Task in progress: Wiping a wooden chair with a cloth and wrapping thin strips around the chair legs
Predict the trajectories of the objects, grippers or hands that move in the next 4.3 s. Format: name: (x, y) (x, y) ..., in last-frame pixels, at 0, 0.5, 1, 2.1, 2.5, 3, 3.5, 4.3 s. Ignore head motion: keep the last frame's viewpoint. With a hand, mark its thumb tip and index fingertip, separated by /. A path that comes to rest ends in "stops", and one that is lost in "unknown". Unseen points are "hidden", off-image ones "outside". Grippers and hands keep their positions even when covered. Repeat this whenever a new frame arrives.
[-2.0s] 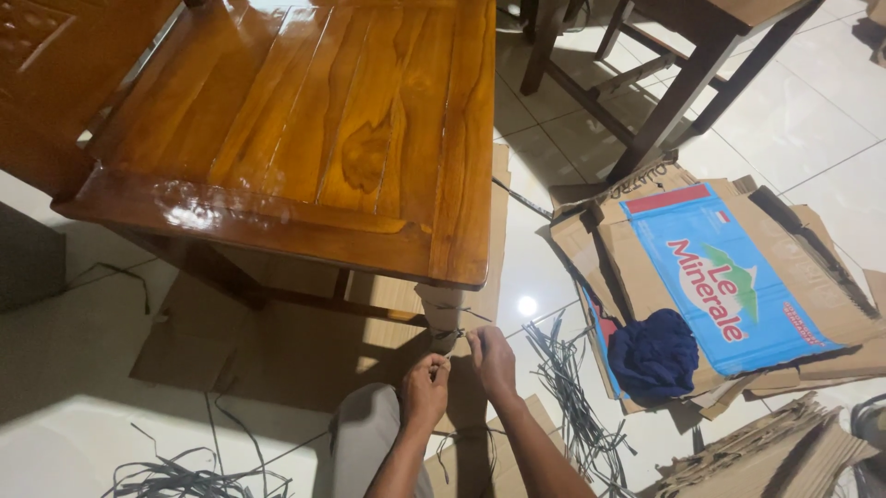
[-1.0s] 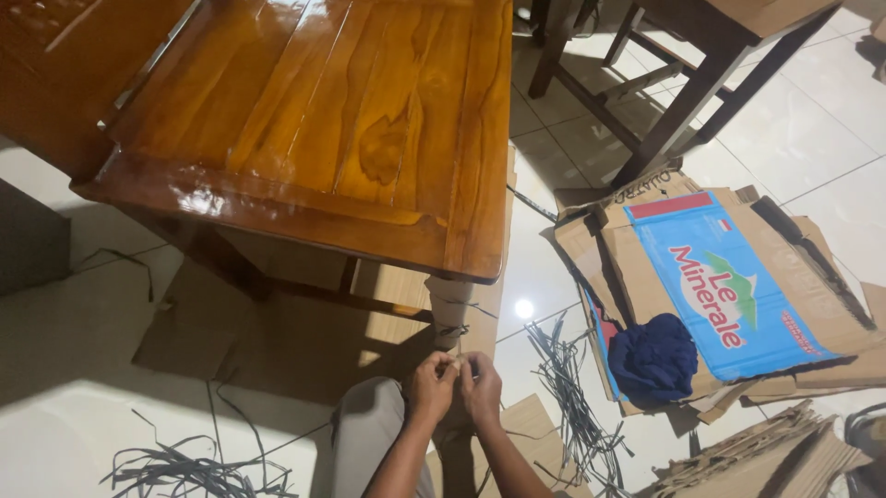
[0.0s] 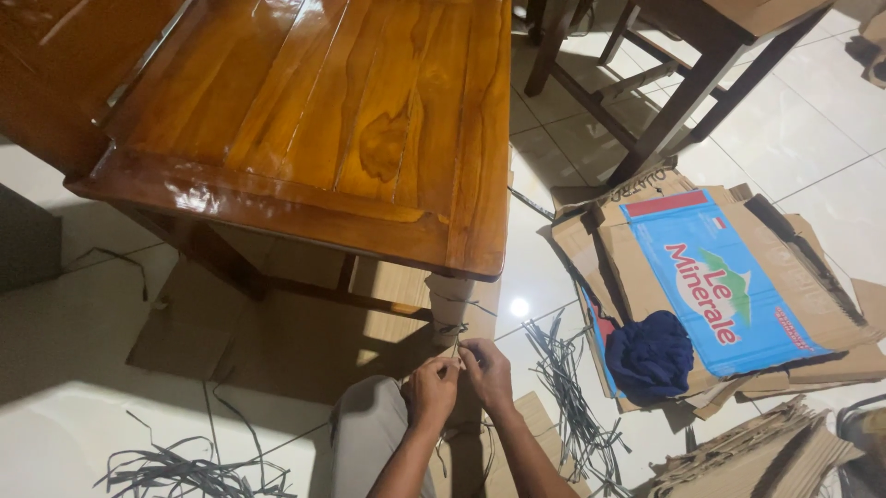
left hand: (455, 367)/(458, 367) (459, 369)/(463, 363) (445, 352)/(451, 351) stops

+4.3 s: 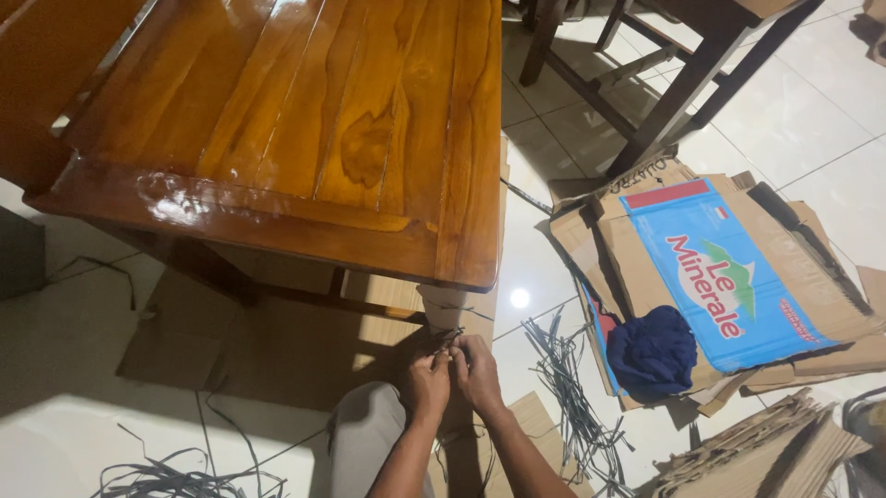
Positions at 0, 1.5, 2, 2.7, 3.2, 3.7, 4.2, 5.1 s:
thin black tying strip: (451, 342) (455, 346) (458, 346) (457, 353) (458, 358) (468, 381) (508, 403) (551, 445)
stack of narrow cardboard strips: (743, 447) (743, 447) (743, 447) (743, 447) (743, 447) (743, 447) (743, 447) (787, 472)
left hand: (445, 356)/(449, 361) (448, 353)/(455, 359) (457, 359)/(461, 358) (452, 349)/(456, 353) (452, 347)/(454, 351) (460, 373)/(459, 369) (501, 409)/(501, 402) (592, 472)/(591, 471)
right hand: (455, 351)/(454, 349) (474, 344)/(475, 334) (473, 347)/(476, 335) (463, 362)/(466, 349) (466, 371)/(462, 371) (498, 387)/(496, 384) (528, 387)/(526, 382) (675, 481)/(702, 481)

